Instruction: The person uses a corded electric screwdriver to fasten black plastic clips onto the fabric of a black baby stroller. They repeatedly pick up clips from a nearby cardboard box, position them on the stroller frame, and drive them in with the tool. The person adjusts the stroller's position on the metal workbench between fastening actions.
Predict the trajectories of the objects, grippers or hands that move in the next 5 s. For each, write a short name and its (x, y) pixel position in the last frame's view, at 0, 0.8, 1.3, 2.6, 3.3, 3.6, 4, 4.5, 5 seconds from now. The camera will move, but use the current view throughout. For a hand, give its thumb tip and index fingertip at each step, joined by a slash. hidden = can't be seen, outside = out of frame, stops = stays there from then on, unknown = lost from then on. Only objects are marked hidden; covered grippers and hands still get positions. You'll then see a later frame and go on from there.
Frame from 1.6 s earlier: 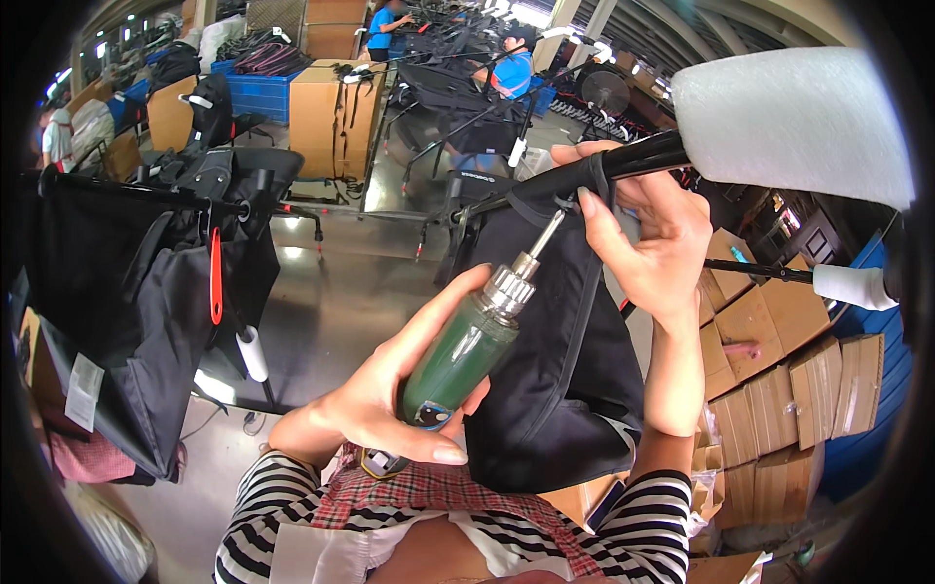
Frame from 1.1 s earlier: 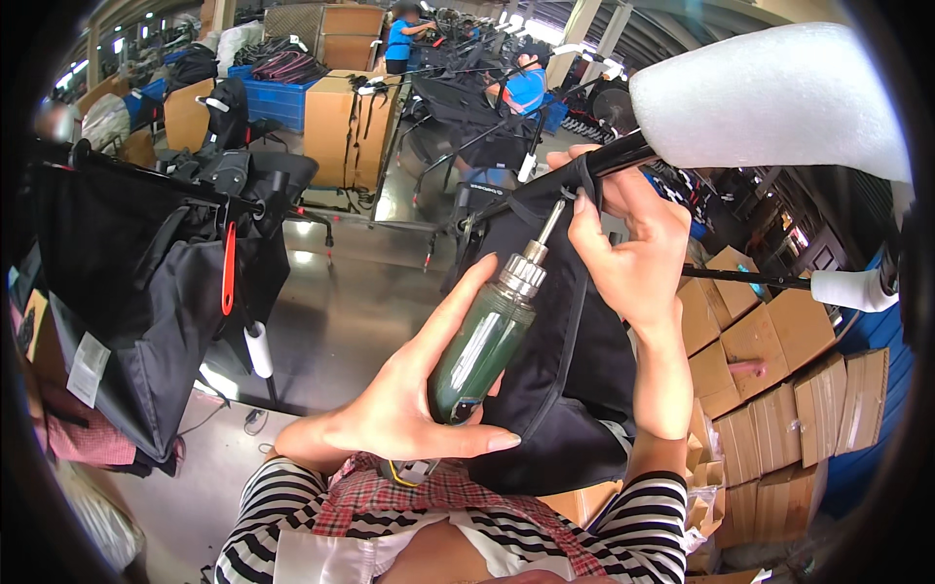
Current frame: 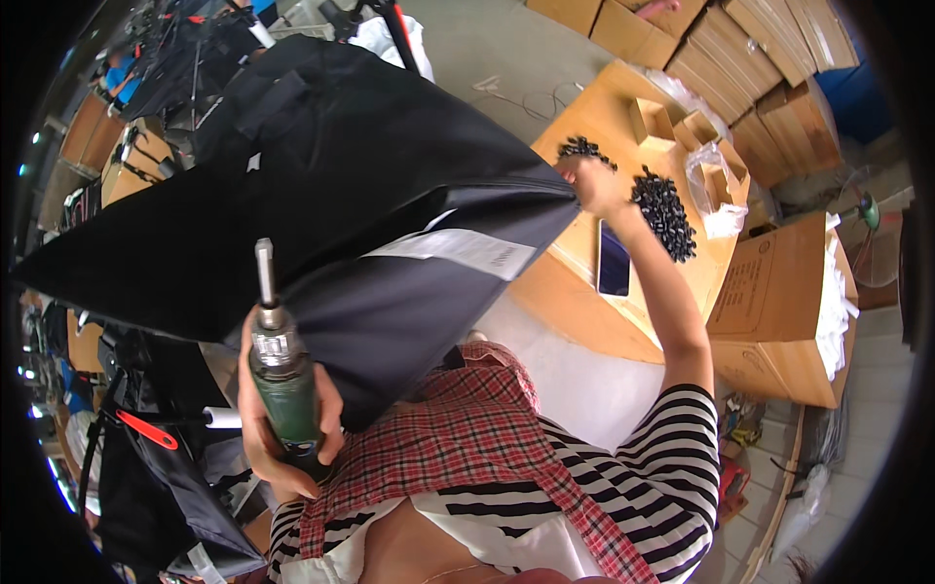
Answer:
green electric screwdriver: (286, 387) (309, 400) (295, 432) (152, 445) (170, 406) (177, 410) (178, 408) (159, 398) (94, 338)
black stroller with foam-wrapped handle: (351, 204) (351, 204) (351, 204) (351, 204) (271, 210) (258, 207) (251, 207) (250, 210) (242, 230)
black plastic clip: hidden (552, 113) (279, 272) (57, 347) (80, 309) (85, 327) (85, 326) (67, 318) (73, 296)
left hand: (315, 477)/(264, 305) (350, 491)/(269, 316) (361, 516)/(272, 350) (181, 496)/(118, 374) (191, 449)/(131, 343) (203, 447)/(141, 364) (197, 436)/(145, 368) (176, 424)/(124, 358) (105, 339)/(54, 308)
right hand: (563, 180)/(558, 176) (557, 111)/(556, 112) (276, 258)/(278, 257) (89, 369)/(86, 360) (101, 199)/(85, 190) (93, 209)/(89, 202) (91, 248)/(76, 245) (93, 239)/(87, 217) (87, 242)/(79, 228)

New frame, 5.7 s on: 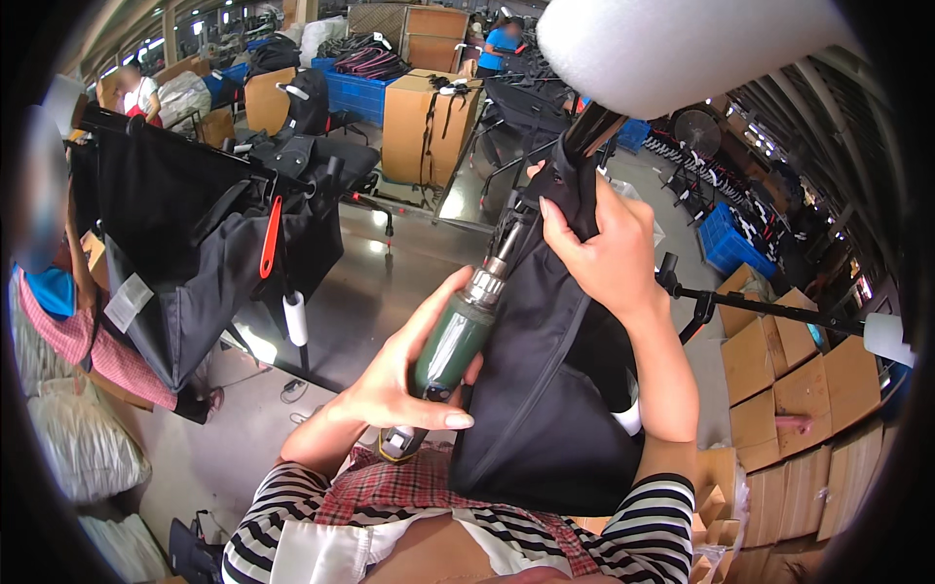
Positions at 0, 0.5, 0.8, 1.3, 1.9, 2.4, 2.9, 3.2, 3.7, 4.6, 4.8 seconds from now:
green electric screwdriver: (454, 343) (473, 337) (478, 346) (388, 384) (498, 435) (514, 439) (552, 421) (569, 406) (568, 408) (579, 395) (582, 388)
black stroller with foam-wrapped handle: (562, 358) (568, 360) (577, 360) (595, 376) (595, 376) (559, 344) (580, 310) (622, 331) (647, 349) (650, 324) (650, 318)
left hand: (467, 423)/(461, 271) (496, 397)/(483, 261) (492, 390)/(500, 266) (381, 388)/(418, 350) (517, 437)/(533, 396) (539, 446)/(563, 378) (563, 430)/(598, 375) (577, 422)/(606, 362) (570, 424)/(609, 364) (586, 412)/(618, 352) (585, 403)/(620, 347)
right hand: (549, 205)/(549, 167) (550, 209)/(556, 164) (552, 211)/(553, 175) (692, 296)/(700, 258) (580, 474)/(573, 465) (511, 404)/(488, 387) outside (710, 579)/(718, 571) (667, 365)/(655, 379) (678, 355)/(683, 357) (682, 356)/(685, 356)

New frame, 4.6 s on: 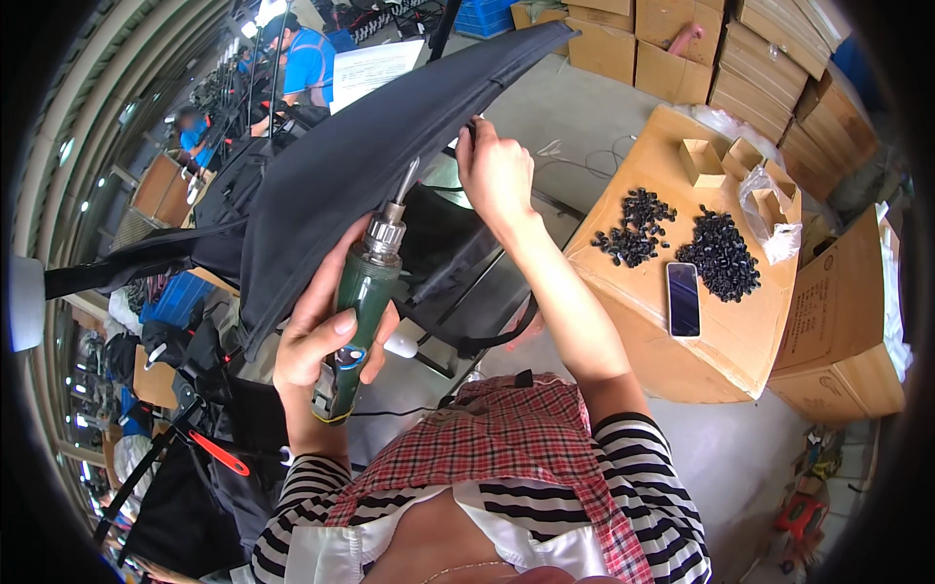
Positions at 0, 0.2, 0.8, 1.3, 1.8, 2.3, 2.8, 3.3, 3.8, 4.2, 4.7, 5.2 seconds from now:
green electric screwdriver: (362, 304) (355, 298) (362, 305) (356, 430) (443, 478) (451, 496) (393, 451) (411, 419) (400, 402) (424, 449) (441, 455) (447, 441)
black stroller with foam-wrapped handle: (373, 168) (368, 165) (368, 169) (387, 228) (414, 249) (292, 396) (224, 475) stops
black stroller with brown foam-wrapped handle: (239, 195) (239, 195) (239, 195) (239, 195) (239, 195) (239, 195) (239, 195) (257, 181) (243, 224) (265, 240) (312, 219) (363, 227)
left hand: (351, 321)/(369, 224) (339, 319)/(364, 220) (352, 321)/(371, 224) (392, 384)/(415, 362) (453, 433)/(441, 406) (435, 453)/(428, 438) (389, 439)/(388, 429) (407, 412)/(414, 408) (401, 391)/(406, 386) (426, 441)/(430, 430) (450, 447)/(453, 430) (446, 441)/(453, 439)
right hand: (463, 133)/(476, 126) (468, 129)/(477, 123) (463, 134)/(478, 152) (529, 190)/(528, 165) (530, 127)/(534, 138) (336, 269)/(334, 280) (272, 391)/(282, 392) (316, 112)/(330, 101) (278, 252)/(291, 245) (373, 294)/(373, 276) (359, 316)/(365, 295) (429, 362)/(410, 337)

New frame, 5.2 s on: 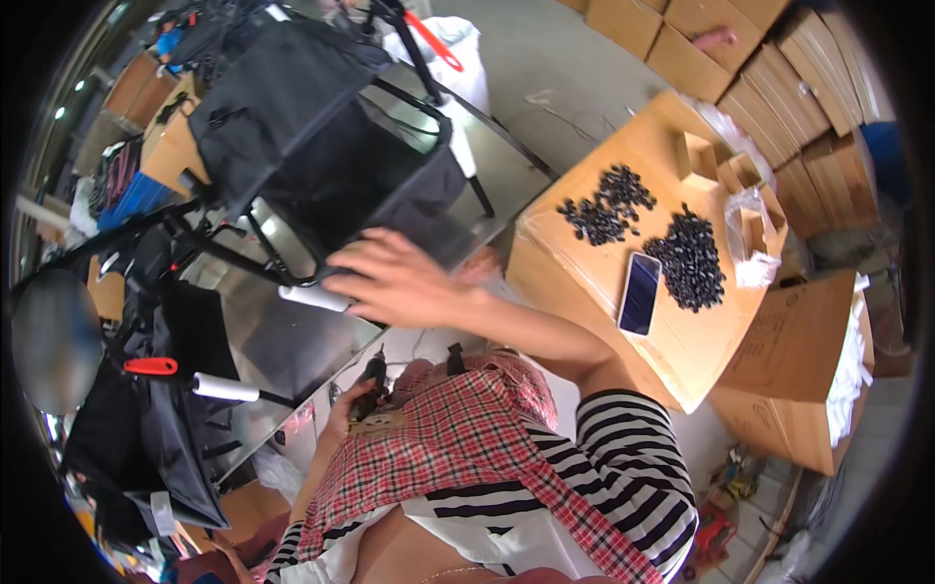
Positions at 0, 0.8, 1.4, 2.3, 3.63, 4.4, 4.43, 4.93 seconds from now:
green electric screwdriver: (370, 385) (391, 357) (298, 375) (208, 352) (185, 304) (171, 399) (174, 402) (163, 385)
black stroller with brown foam-wrapped handle: (329, 146) (329, 146) (329, 146) (329, 105) (251, 78) (378, 187) (376, 188) (204, 268)
black plastic clip: hidden (533, 181) (307, 243) (198, 266) (129, 229) (73, 319) (75, 317) (76, 301)
left hand: (368, 385)/(376, 384) (398, 386)/(393, 331) (322, 429)/(292, 319) (209, 406)/(207, 307) (190, 333)/(173, 265) (180, 442)/(146, 346) (181, 442)/(147, 345) (173, 427)/(135, 334)
right hand: (356, 308)/(340, 278) (531, 183)/(535, 184) (300, 227)/(302, 234) (238, 113)/(222, 100) (189, 127)/(187, 121) (365, 239)/(367, 197) (360, 207)/(364, 175) (60, 204)/(64, 181)

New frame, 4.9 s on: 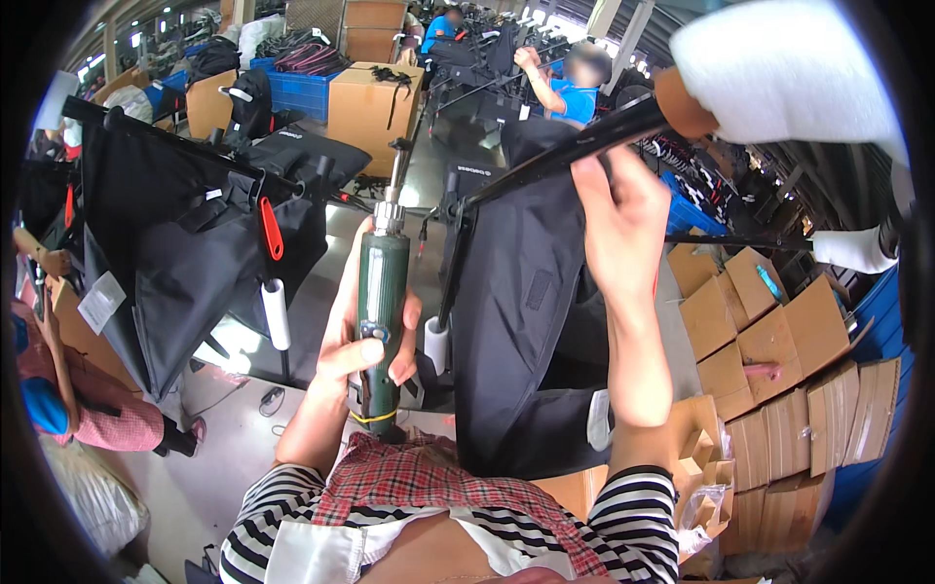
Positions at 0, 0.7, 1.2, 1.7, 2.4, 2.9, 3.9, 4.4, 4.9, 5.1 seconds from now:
green electric screwdriver: (381, 304) (416, 320) (463, 337) (486, 355) (489, 420) (470, 406) (529, 421) (490, 421) (409, 328) (343, 311)
black stroller with brown foam-wrapped handle: (533, 299) (532, 301) (559, 317) (572, 322) (543, 309) (543, 309) (543, 309) (543, 309) (543, 309) (531, 295)
black plastic clip: (400, 145) (488, 170) (563, 182) (569, 173) hidden hidden hidden hidden hidden hidden
black plastic clip: hidden hidden hidden hidden hidden (604, 454) (640, 340) (628, 351) (539, 161) (446, 109)
left hand: (378, 347)/(373, 231) (417, 402)/(418, 244) (480, 426)/(463, 258) (505, 430)/(489, 261) (432, 479)/(533, 359) (442, 473)/(494, 343) (511, 501)/(554, 365) (448, 498)/(531, 362) (374, 414)/(441, 230) (297, 409)/(384, 263)
right hand: (576, 152)/(572, 138) (536, 166)/(547, 126) (575, 180)/(565, 133) (571, 182)/(564, 134) (644, 429)/(646, 426) (600, 459)/(605, 453) (632, 350)/(649, 336) (619, 353)/(640, 349) (423, 395)/(417, 356) (457, 323)/(454, 295)

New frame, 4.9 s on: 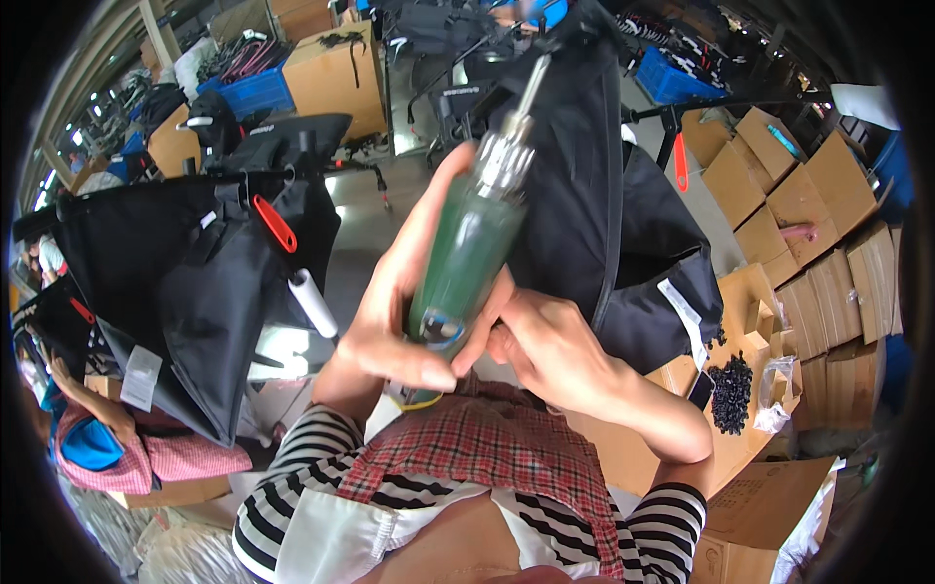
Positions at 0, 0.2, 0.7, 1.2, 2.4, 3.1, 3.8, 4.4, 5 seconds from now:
green electric screwdriver: (463, 270) (383, 278) (386, 264) (431, 269) (477, 143) (520, 259) (544, 249) (540, 265) (544, 263)
black stroller with brown foam-wrapped handle: (584, 219) (570, 195) (585, 212) (602, 216) (620, 214) (602, 222) (615, 215) (619, 223) (609, 231)
black plastic clip: (546, 44) (418, 22) (387, 63) (384, 67) hidden (524, 92) (523, 78) stops
left hand: (458, 381)/(458, 153) (371, 404)/(410, 209) (380, 360)/(391, 184) (471, 333)/(369, 183) (549, 168)/(385, 64) (576, 320)/(480, 190) (591, 288)/(515, 177) (559, 296)/(531, 186) (580, 283)/(521, 167)
right hand: (495, 335)/(477, 296) (509, 247)/(496, 217) (558, 161)/(554, 131) (531, 82)/(514, 57) (567, 90)/(582, 59) (530, 86)/(521, 47) (529, 84)/(519, 55) stops

